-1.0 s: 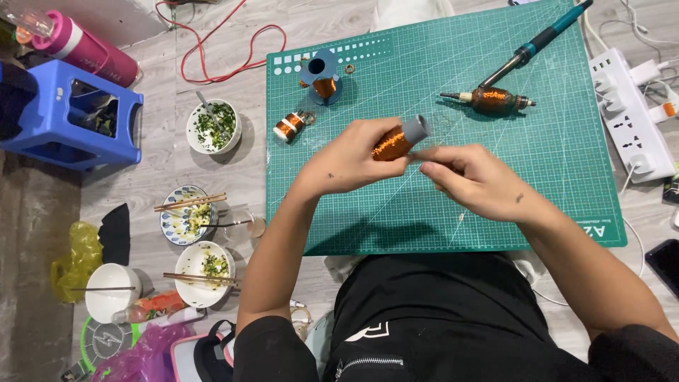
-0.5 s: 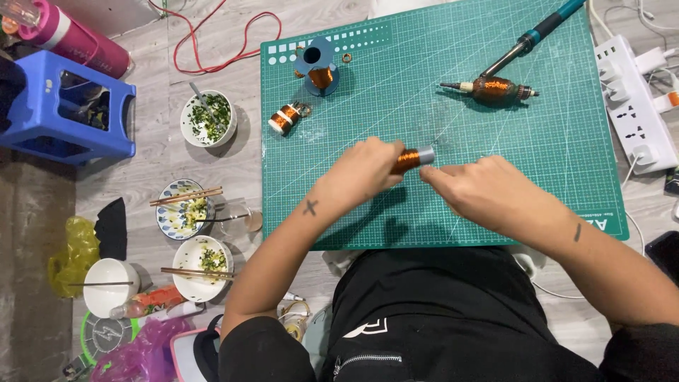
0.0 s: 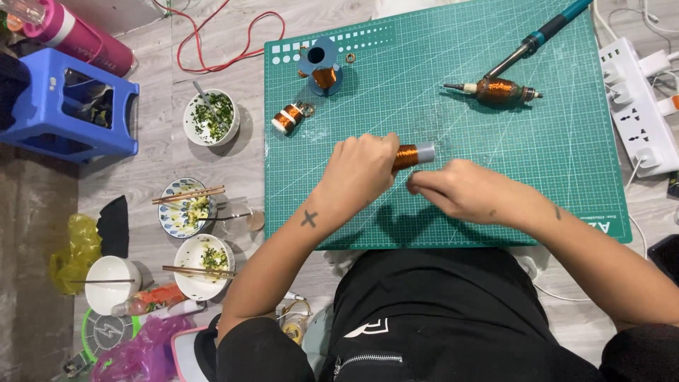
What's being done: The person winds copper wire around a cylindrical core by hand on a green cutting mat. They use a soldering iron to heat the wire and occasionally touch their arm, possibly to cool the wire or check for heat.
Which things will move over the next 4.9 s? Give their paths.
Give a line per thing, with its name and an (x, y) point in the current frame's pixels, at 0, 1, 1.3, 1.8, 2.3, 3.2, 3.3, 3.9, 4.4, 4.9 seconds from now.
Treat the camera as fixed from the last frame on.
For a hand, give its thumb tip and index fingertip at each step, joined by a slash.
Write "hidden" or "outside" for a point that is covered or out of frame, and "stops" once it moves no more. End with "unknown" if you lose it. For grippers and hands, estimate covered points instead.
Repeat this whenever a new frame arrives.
gray tube wound with copper wire: (405, 157) (409, 172) (422, 193) (409, 165) (416, 198) (391, 132) (389, 130) (376, 123) (390, 135) (392, 139)
loose tangle of thin copper wire: (437, 143) hidden hidden hidden hidden (421, 173) (420, 173) (414, 167) (420, 171) (426, 178)
left hand: (384, 161)/(382, 158) (381, 163)/(385, 171) (419, 191)/(395, 185) (388, 165)/(382, 163) (395, 188)/(390, 186) (419, 138)/(410, 131) (414, 135)/(407, 132) (403, 126)/(397, 129) (419, 141)/(409, 138) (421, 152)/(412, 148)
right hand: (423, 186)/(413, 190) (421, 195)/(412, 196) (447, 180)/(432, 178) (432, 206)/(423, 203) (431, 176)/(421, 175) (455, 143)/(439, 123) (451, 152)/(436, 131) (443, 159)/(430, 139) (441, 148)/(428, 143) (442, 146)/(429, 145)

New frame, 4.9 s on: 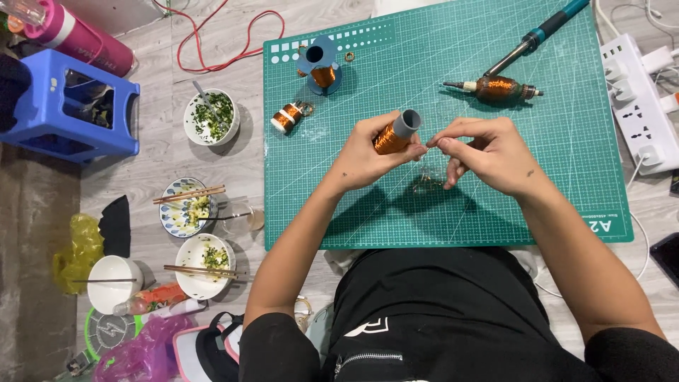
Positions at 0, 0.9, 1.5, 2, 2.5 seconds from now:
gray tube wound with copper wire: (394, 136) (393, 111) (400, 108) (408, 106) (385, 98)
loose tangle of thin copper wire: (428, 175) (441, 149) (447, 121) (449, 123) (471, 105)
left hand: (423, 149)/(414, 145) (426, 123)/(415, 125) (429, 116)/(418, 118) (437, 112)/(425, 115) (410, 102)/(404, 104)
right hand: (444, 142)/(431, 141) (438, 142)/(433, 109) (465, 107)/(457, 98) (458, 110)/(455, 102) (495, 97)/(490, 69)

